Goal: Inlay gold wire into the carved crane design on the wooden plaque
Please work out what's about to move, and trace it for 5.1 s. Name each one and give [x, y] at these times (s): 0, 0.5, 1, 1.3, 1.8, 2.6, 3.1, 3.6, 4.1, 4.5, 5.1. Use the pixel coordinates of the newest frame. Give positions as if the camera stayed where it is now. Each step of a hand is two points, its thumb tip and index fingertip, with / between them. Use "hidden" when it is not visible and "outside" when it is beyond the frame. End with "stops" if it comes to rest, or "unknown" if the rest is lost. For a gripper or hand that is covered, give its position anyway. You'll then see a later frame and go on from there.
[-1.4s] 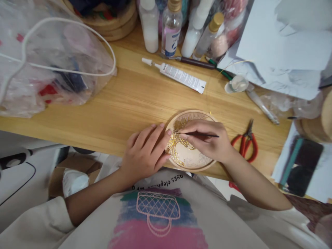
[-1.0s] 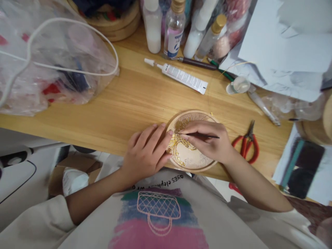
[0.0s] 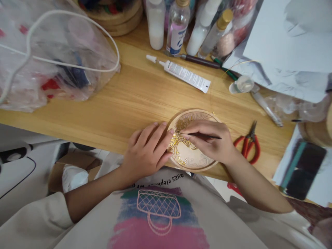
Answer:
black tweezers: [201, 135] [201, 135] [201, 135] [203, 133] [205, 131] [209, 127] [208, 127] [201, 134] [199, 134] [199, 134] [206, 128]
left hand: [173, 153]/[172, 130] [173, 152]/[172, 130] [173, 152]/[172, 130] [173, 153]/[172, 131] [173, 153]/[172, 130] [172, 151]/[173, 131] [175, 158]/[170, 129] stops
right hand: [182, 137]/[182, 137] [183, 137]/[181, 137] [183, 137]/[181, 137] [183, 136]/[182, 136] [185, 133]/[184, 133] [188, 129]/[187, 127] [187, 129]/[187, 128] [183, 137]/[181, 135] [182, 138]/[180, 137] [182, 138]/[180, 137] [185, 131]/[184, 130]

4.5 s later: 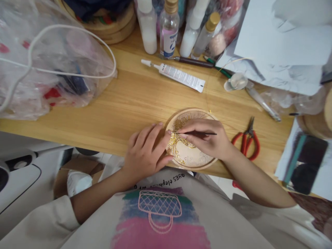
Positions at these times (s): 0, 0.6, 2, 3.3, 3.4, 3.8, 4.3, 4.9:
black tweezers: [196, 133] [203, 127] stops
right hand: [180, 137]/[178, 136] [183, 130]/[181, 130] stops

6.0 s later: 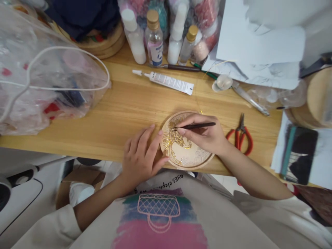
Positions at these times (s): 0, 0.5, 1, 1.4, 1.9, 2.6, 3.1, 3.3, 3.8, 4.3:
black tweezers: [195, 126] [264, 106] [231, 139] [235, 125] [225, 125] [229, 122] stops
thin gold wire: [201, 110] [202, 110] [202, 111] [202, 111] [202, 111] [177, 123] [161, 131] [163, 134] [164, 133] hidden
left hand: [169, 157]/[162, 131] [165, 119]/[168, 123] [173, 95]/[172, 104] [175, 104]/[173, 106] [176, 101]/[173, 106] [164, 120]/[175, 110] [157, 133]/[163, 135] [158, 136]/[163, 138] [156, 134]/[163, 136] [158, 131]/[163, 133]
right hand: [178, 130]/[178, 130] [236, 103]/[239, 103] [222, 137]/[225, 129] [227, 125]/[228, 114] [219, 121]/[215, 117] [198, 132]/[188, 130] [166, 136]/[164, 138] [168, 136]/[166, 138] [165, 134]/[167, 136] [229, 132]/[224, 130]

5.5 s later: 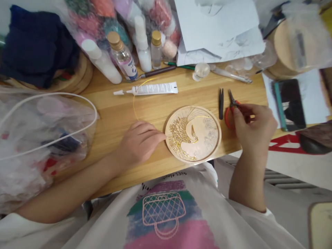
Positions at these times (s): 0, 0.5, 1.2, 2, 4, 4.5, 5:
red-handled scissors: [233, 110] [233, 109] [234, 110] [244, 109] hidden hidden [218, 142]
thin gold wire: [134, 105] [132, 107] [131, 107] [130, 107] stops
right hand: [234, 111]/[236, 106] [233, 112]/[236, 108] [231, 115]/[236, 109] [240, 113]/[244, 106] [320, 131]/[322, 106] unknown

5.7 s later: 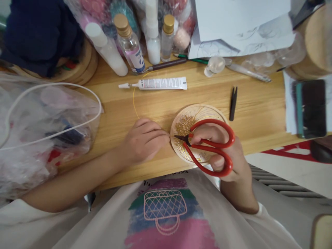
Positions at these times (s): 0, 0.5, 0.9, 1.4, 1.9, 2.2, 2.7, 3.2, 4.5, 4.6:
red-handled scissors: [206, 145] [203, 145] [199, 143] [218, 133] hidden hidden hidden [299, 23] [252, 107] [248, 101]
thin gold wire: [134, 104] [134, 104] [134, 103] [135, 121] hidden hidden hidden hidden hidden hidden
left hand: [163, 138]/[169, 144] [164, 139]/[169, 143] [164, 138]/[170, 141] [132, 196]/[141, 211] unknown
right hand: [212, 165]/[192, 151] [209, 162]/[192, 149] [199, 149]/[189, 149] [231, 84]/[211, 126] unknown

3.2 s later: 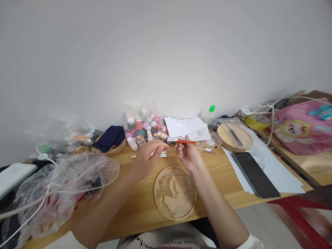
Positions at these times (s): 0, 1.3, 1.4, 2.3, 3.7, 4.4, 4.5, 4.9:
red-handled scissors: [184, 142] [208, 169] [207, 165] [210, 164] stops
B-7000 glue tube: [162, 154] [162, 154] [162, 154] [149, 155] [197, 214] [200, 200] [199, 195] [185, 188]
left hand: [164, 145]/[168, 151] [161, 165]/[162, 168] [161, 165]/[162, 168] [147, 180]/[152, 183] [175, 165]/[177, 168] [175, 160]/[175, 160] [176, 162]/[176, 162] [177, 162]/[178, 163]
right hand: [184, 128]/[181, 140] [204, 164]/[208, 172] [205, 163]/[207, 169] [148, 157]/[146, 154] [183, 222]/[176, 195] [182, 187]/[187, 184] [180, 185]/[182, 185] [170, 182]/[172, 186]

